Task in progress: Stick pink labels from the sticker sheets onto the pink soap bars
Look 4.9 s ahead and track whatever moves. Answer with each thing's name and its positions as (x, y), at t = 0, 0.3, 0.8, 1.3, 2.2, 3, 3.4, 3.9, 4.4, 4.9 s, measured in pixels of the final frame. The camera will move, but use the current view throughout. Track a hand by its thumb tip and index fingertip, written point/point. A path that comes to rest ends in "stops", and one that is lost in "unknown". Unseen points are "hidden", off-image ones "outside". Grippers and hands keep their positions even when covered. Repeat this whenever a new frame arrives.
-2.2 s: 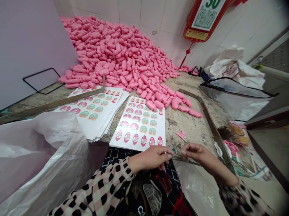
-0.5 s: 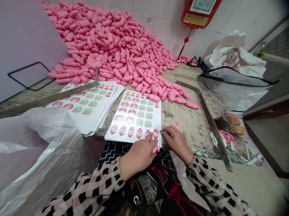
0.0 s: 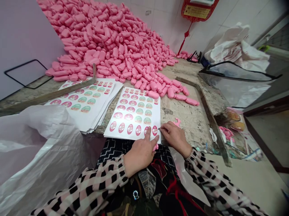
pink soap bar: (155, 147) (156, 147) (156, 148) (156, 148) (155, 148) (153, 148) (152, 148) (146, 141) (137, 138) (137, 138)
pink oval label: (155, 131) (155, 131) (155, 131) (155, 131) (155, 131) (155, 131) (158, 127) (158, 121) (143, 136) (142, 137)
left hand: (153, 151)/(158, 136) (153, 151)/(159, 135) (154, 152)/(159, 136) (154, 152)/(159, 136) (153, 151)/(160, 136) (153, 151)/(160, 134) (153, 152)/(160, 136) (156, 141)/(158, 135) (135, 122)/(144, 128) (136, 122)/(143, 127)
right hand: (162, 129)/(161, 130) (161, 131)/(161, 131) (162, 130)/(161, 130) (162, 129)/(161, 129) (161, 131)/(161, 132) (158, 129)/(161, 131) (161, 125)/(165, 128) (161, 122)/(163, 125) (148, 136)/(150, 138) (146, 137)/(148, 139)

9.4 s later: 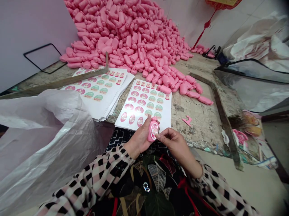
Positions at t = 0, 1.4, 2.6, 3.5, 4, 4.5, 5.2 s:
pink soap bar: (154, 130) (154, 130) (153, 130) (153, 130) (148, 127) (151, 127) (157, 129)
pink oval label: (154, 131) (154, 132) (154, 133) (153, 133) (148, 128) (151, 129) (157, 131)
left hand: (150, 115)/(157, 121) (148, 116)/(157, 121) (162, 127)/(158, 122) (160, 125)/(157, 121) (151, 118)/(153, 116) (155, 122)/(155, 120) (158, 124)/(161, 123)
right hand: (158, 136)/(160, 138) (159, 137)/(161, 139) (158, 136)/(160, 139) (157, 138)/(159, 141) (159, 133)/(162, 131) (150, 135)/(152, 132) (161, 130)/(159, 129)

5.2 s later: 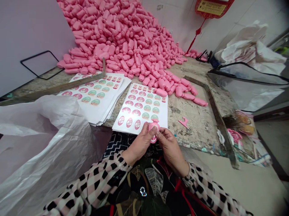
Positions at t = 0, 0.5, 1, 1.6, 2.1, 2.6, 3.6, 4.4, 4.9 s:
pink soap bar: (154, 131) (161, 135) (196, 160) hidden hidden hidden hidden hidden hidden
pink soap bar: (161, 92) (161, 92) (161, 92) (161, 92) (158, 91) (154, 110) (152, 144) stops
pink oval label: (154, 133) (160, 138) (196, 163) hidden hidden hidden hidden hidden hidden
left hand: (155, 126)/(158, 126) (161, 132)/(163, 127) (162, 133)/(163, 127) (159, 130)/(160, 126) (157, 132)/(158, 129) (150, 121)/(149, 115) (147, 145)/(156, 134) (149, 147)/(158, 134) (149, 146)/(157, 135)
right hand: (157, 132)/(155, 131) (161, 132)/(160, 132) (195, 154)/(193, 155) (185, 145)/(181, 144) (160, 97)/(160, 92) (158, 110)/(156, 109) (161, 125)/(161, 126) (161, 128)/(160, 129) (160, 129)/(160, 130)

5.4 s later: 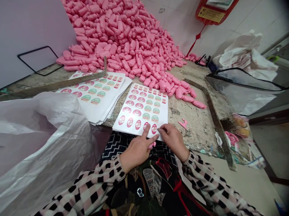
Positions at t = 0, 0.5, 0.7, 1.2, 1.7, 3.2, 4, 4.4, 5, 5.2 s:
pink soap bar: (152, 145) (152, 144) (152, 145) (152, 145) (151, 146) (137, 136) (139, 137) (142, 140) (160, 131) (167, 139)
pink oval label: (154, 129) (154, 129) (154, 129) (154, 129) (155, 123) (140, 136) (141, 138) (143, 140) (155, 133) (161, 142)
left hand: (150, 147)/(158, 135) (150, 146)/(158, 135) (150, 146)/(158, 135) (150, 146)/(160, 133) (150, 147)/(159, 136) (137, 120)/(148, 124) (141, 122)/(149, 125) (140, 122)/(149, 126) (161, 150)/(159, 125) (170, 156)/(165, 135)
right hand: (161, 129)/(161, 131) (162, 129)/(161, 131) (161, 128)/(161, 130) (158, 128)/(161, 130) (159, 122)/(163, 125) (145, 135)/(149, 136) (147, 138)/(150, 138) (146, 136)/(148, 133) (151, 137)/(152, 131) (158, 139)/(159, 139)

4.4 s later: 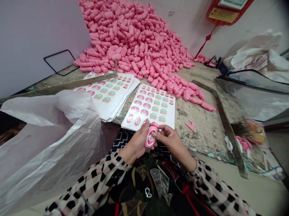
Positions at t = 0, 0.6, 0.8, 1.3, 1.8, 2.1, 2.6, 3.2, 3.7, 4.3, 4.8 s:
pink soap bar: (152, 136) (164, 130) (168, 139) (199, 175) hidden hidden hidden hidden hidden hidden hidden
pink oval label: (151, 138) (163, 131) (168, 141) (199, 178) hidden hidden hidden hidden hidden hidden hidden
L-shaped metal bar: (226, 123) (226, 123) (226, 123) (226, 123) (226, 123) (225, 120) (227, 118) (220, 126) (202, 137) (217, 130) (216, 116)
pink soap bar: (208, 107) (208, 107) (208, 107) (208, 107) (208, 107) (208, 107) (208, 107) (208, 107) (194, 109) (193, 113) (193, 113)
left hand: (149, 120)/(157, 125) (169, 148)/(167, 125) (178, 155)/(172, 135) (158, 121)/(155, 113) (150, 122)/(151, 113) (152, 124)/(152, 114) (152, 124)/(151, 113) unknown
right hand: (155, 134)/(156, 131) (159, 135)/(160, 130) (167, 137)/(167, 138) (195, 176)/(199, 181) (221, 162)/(218, 156) (240, 156)/(239, 159) (240, 150)/(244, 155) (224, 147)/(218, 138) (205, 178)/(204, 162) (217, 154)/(218, 144) (198, 114)/(199, 114)

